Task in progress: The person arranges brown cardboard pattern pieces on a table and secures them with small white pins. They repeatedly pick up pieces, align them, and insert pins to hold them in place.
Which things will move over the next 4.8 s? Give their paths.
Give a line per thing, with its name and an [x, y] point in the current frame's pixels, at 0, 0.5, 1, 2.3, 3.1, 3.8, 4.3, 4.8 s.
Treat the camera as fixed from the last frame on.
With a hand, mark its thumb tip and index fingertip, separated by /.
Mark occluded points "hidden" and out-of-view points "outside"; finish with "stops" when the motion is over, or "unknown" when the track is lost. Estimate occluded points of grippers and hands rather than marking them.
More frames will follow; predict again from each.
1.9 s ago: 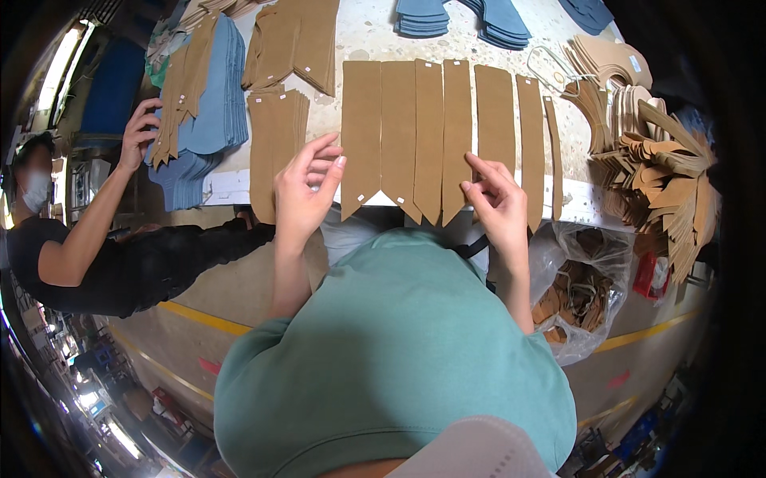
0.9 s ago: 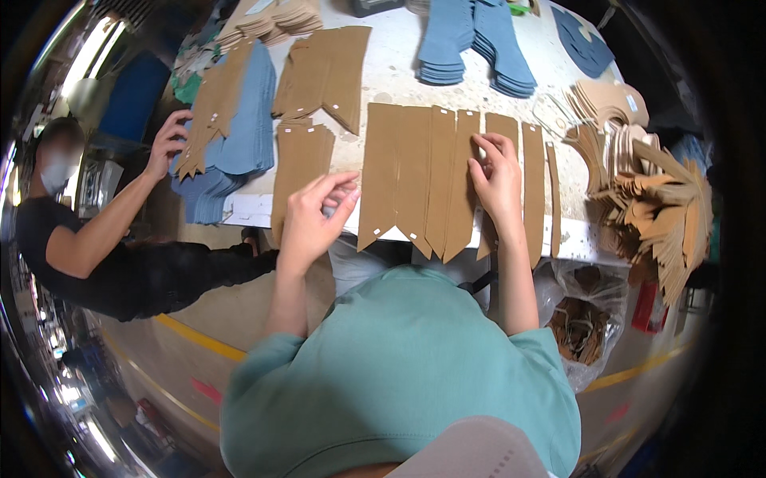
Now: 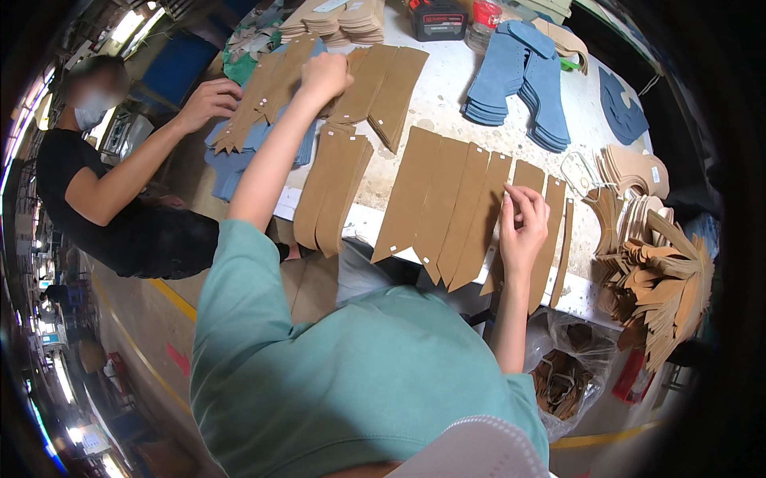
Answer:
thin brown strip: hidden hidden hidden hidden [378, 131] [434, 223] [434, 224] [435, 208]
left hand: [348, 78]/[336, 71] [426, 184]/[437, 185] [387, 94]/[392, 84] [355, 60]/[344, 50] [378, 122]/[380, 120] [376, 196]/[371, 193] [389, 222]/[383, 213] [380, 189]/[382, 179]
right hand: [508, 196]/[507, 185] [443, 211]/[432, 191] [494, 226]/[476, 209] [500, 222]/[494, 204] [482, 208]/[488, 168] [505, 241]/[505, 232] [491, 248]/[497, 239] [486, 222]/[490, 215]

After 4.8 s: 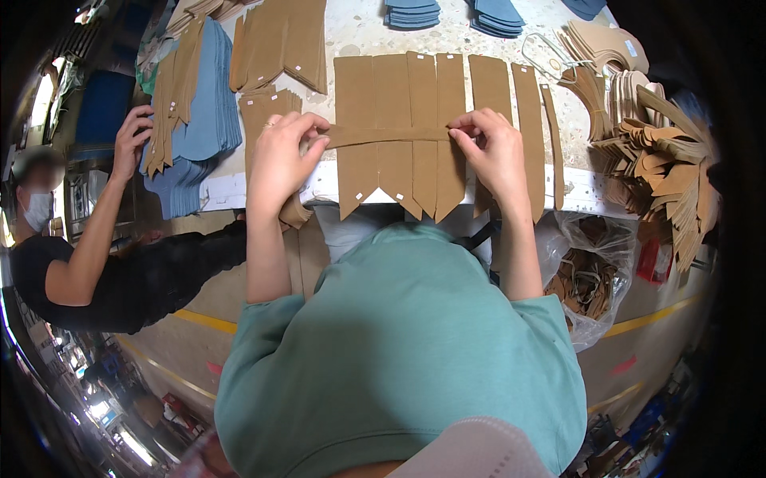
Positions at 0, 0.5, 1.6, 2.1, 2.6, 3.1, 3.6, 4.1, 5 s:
narrow brown pointed piece: [451, 119] [451, 119] [451, 119] [451, 119] [458, 140] [443, 136] [430, 140] [433, 140] [536, 148]
thin brown strip: [390, 131] hidden [543, 139] [549, 149] hidden hidden hidden hidden hidden
thin brown strip: [390, 136] [434, 136] [547, 141] [552, 150] [558, 150] stops
left hand: [323, 139]/[321, 126] [447, 129]/[455, 116] [536, 91]/[534, 82] [531, 110]/[549, 110] [443, 51]/[436, 41] [425, 47]/[424, 34] [414, 55]/[413, 41] [410, 61]/[407, 50] [511, 63]/[511, 53]
right hand: [455, 133]/[457, 124] [469, 130]/[477, 112] [556, 185]/[561, 178] [549, 183]/[566, 165] [457, 224]/[455, 194] [448, 223]/[434, 203] [433, 220]/[422, 200] [432, 232]/[427, 199] [539, 224]/[530, 207]

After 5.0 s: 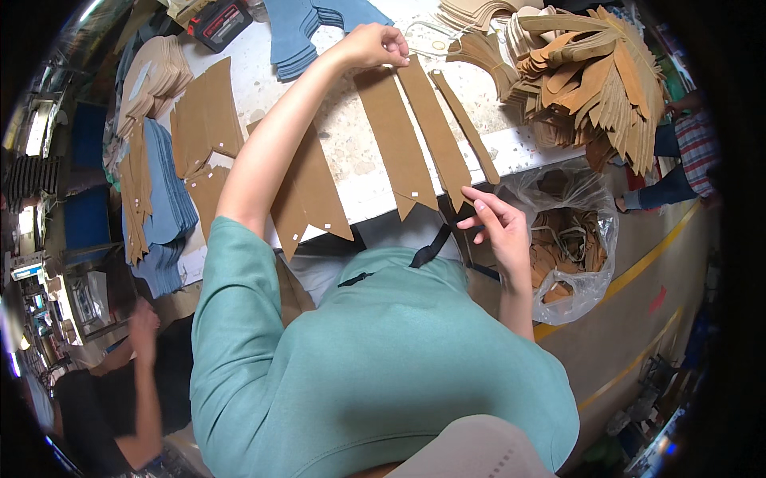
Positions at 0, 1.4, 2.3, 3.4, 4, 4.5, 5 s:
wide brown angled piece: [285, 206] [279, 188] [345, 147] [358, 101] stops
narrow brown pointed piece: [438, 131] [393, 98] stops
left hand: [402, 65]/[401, 55] [265, 120]/[267, 106] [329, 80]/[328, 69] [297, 62]/[288, 57] [143, 150]/[141, 151] [175, 113]/[177, 111] [182, 112]/[183, 109]
right hand: [476, 201]/[464, 189] [333, 271]/[311, 255] [392, 257]/[368, 223] [437, 214]/[413, 205] [222, 76]/[222, 76] [211, 86]/[205, 86] [222, 94]/[215, 91]

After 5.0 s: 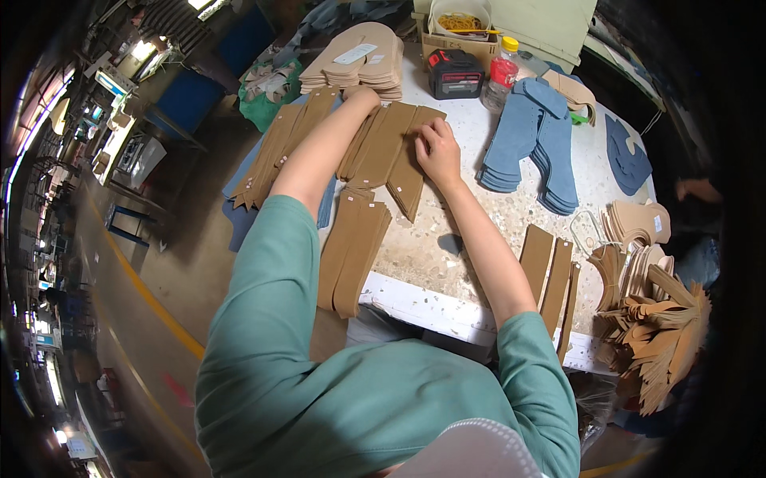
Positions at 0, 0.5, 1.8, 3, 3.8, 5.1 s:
bunch of thin brown strips: [358, 143] [354, 143] [434, 136] [374, 132] [372, 134] [359, 146]
left hand: [362, 111]/[362, 108] [368, 105]/[362, 108] [453, 95]/[466, 99] [360, 159]/[356, 156] [349, 152]/[349, 150] [331, 277]/[317, 265]
right hand: [419, 139]/[416, 131] [415, 137]/[412, 129] [459, 94]/[452, 80] [381, 104]/[382, 99] [382, 107]/[382, 100] [462, 322]/[460, 309]

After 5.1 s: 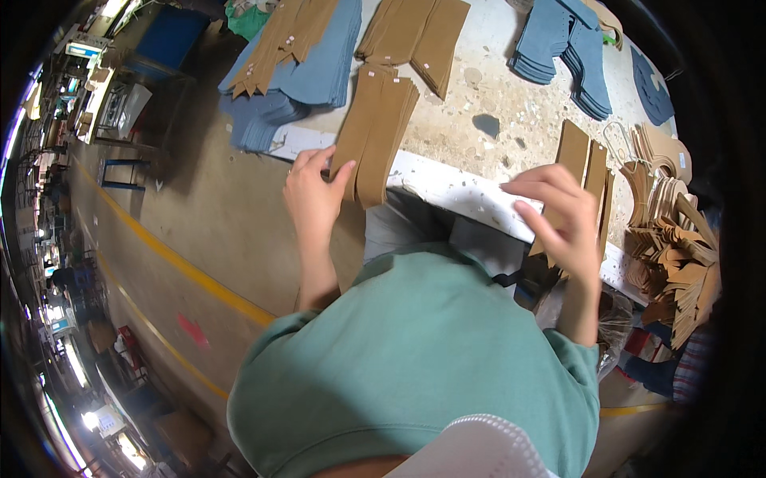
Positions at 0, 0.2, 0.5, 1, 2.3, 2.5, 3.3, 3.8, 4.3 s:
narrow brown pointed piece: [357, 125] [357, 125] [356, 126] [358, 124] [530, 152] [520, 158] [509, 163] stops
narrow brown pointed piece: [383, 137] [383, 137] [383, 139] [386, 133] [565, 137] [531, 172] stops
wide brown angled piece: [440, 45] [440, 45] [440, 45] [440, 45] [440, 45] [440, 45] [440, 45] [440, 45] [440, 30]
left hand: [350, 164]/[332, 152] [353, 160]/[336, 151] [360, 161]/[344, 155] [357, 163]/[345, 156] [515, 158]/[517, 128] [497, 185]/[497, 139] [380, 188]/[369, 164] [377, 94]/[373, 83] [395, 61]/[396, 47]
right hand: [515, 204]/[512, 189] [424, 205]/[419, 199] [378, 199]/[388, 199] [376, 190]/[392, 190] [573, 203]/[580, 172] [536, 213]/[540, 186] [527, 190]/[533, 165] [486, 74]/[482, 72] [422, 76]/[428, 65]

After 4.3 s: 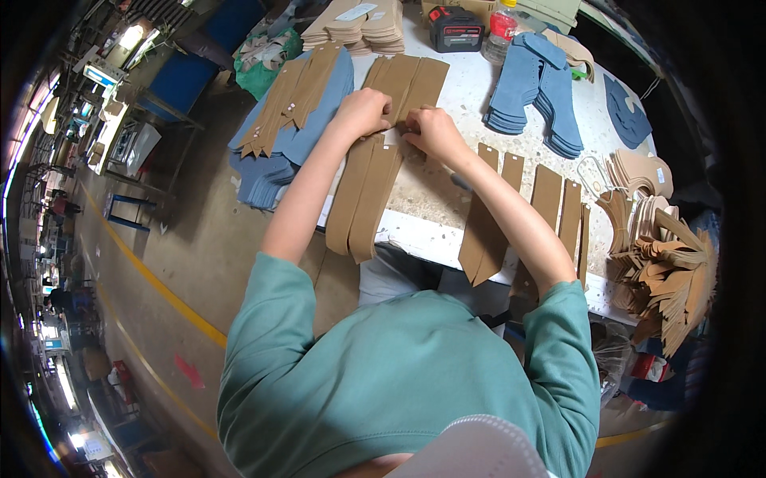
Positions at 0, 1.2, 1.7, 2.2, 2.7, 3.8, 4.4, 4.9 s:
narrow brown pointed piece: [478, 215] [478, 215] [478, 215] [483, 204] [487, 213] [482, 220] [484, 210] [489, 181]
narrow brown pointed piece: [503, 227] [503, 227] [503, 227] [503, 227] [503, 227] [502, 218] [508, 203] [509, 199]
wide brown angled piece: [423, 93] [463, 151] [453, 208] stops
wide brown angled piece: [396, 84] [425, 106] [421, 201] [420, 201] [426, 199] [423, 192] [423, 203] [425, 203]
left hand: [384, 125]/[384, 111] [422, 151]/[433, 144] [415, 264]/[418, 250] [425, 270]/[451, 246] [437, 277]/[460, 240] [460, 238]/[466, 199] [437, 275]/[454, 261] [401, 211]/[409, 201]
right hand: [408, 138]/[412, 127] [466, 193]/[463, 186] [455, 271]/[456, 258] [497, 265]/[490, 244] [504, 272]/[499, 256] [493, 224]/[508, 197] [479, 246]/[487, 209] [456, 231]/[468, 192]

